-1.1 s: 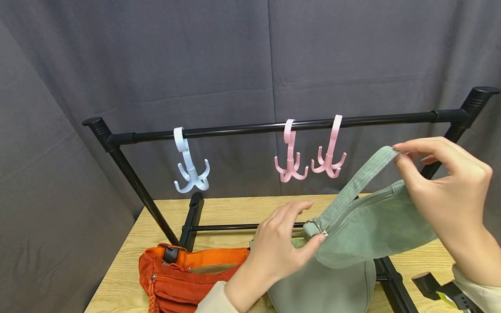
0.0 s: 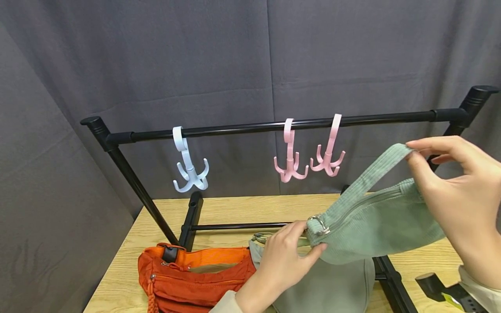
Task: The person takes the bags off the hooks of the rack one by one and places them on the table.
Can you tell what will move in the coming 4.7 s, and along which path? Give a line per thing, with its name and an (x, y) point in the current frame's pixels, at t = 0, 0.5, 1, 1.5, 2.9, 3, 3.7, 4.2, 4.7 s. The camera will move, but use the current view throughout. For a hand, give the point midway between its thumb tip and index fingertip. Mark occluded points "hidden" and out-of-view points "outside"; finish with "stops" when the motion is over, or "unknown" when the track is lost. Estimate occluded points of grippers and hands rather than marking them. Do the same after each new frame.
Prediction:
green corduroy shoulder bag: (377, 223) (376, 231) (370, 243) (363, 245) (352, 239) (352, 240) (352, 245) (350, 250) (351, 254)
left hand: (316, 232) (311, 225) (306, 221) (301, 219) (291, 218) (292, 218) (294, 219) stops
right hand: (404, 146) (406, 152) (406, 163) (407, 172) (417, 202) (416, 204) (404, 218) (401, 222) (398, 222)

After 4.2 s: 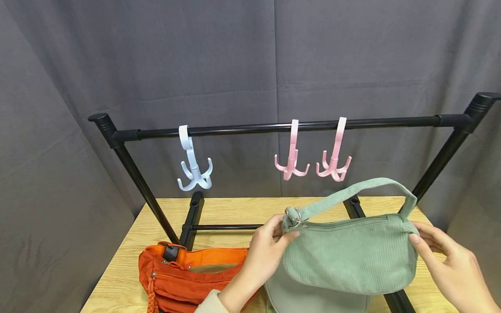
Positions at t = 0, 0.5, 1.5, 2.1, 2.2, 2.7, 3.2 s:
green corduroy shoulder bag: (352, 253) (352, 257) (353, 263) (349, 269) (349, 269) (347, 271) (343, 271)
left hand: (297, 221) (298, 223) (302, 230) (293, 233) (293, 233) (292, 233) (283, 229)
right hand: (403, 226) (400, 226) (389, 227) (382, 237) stops

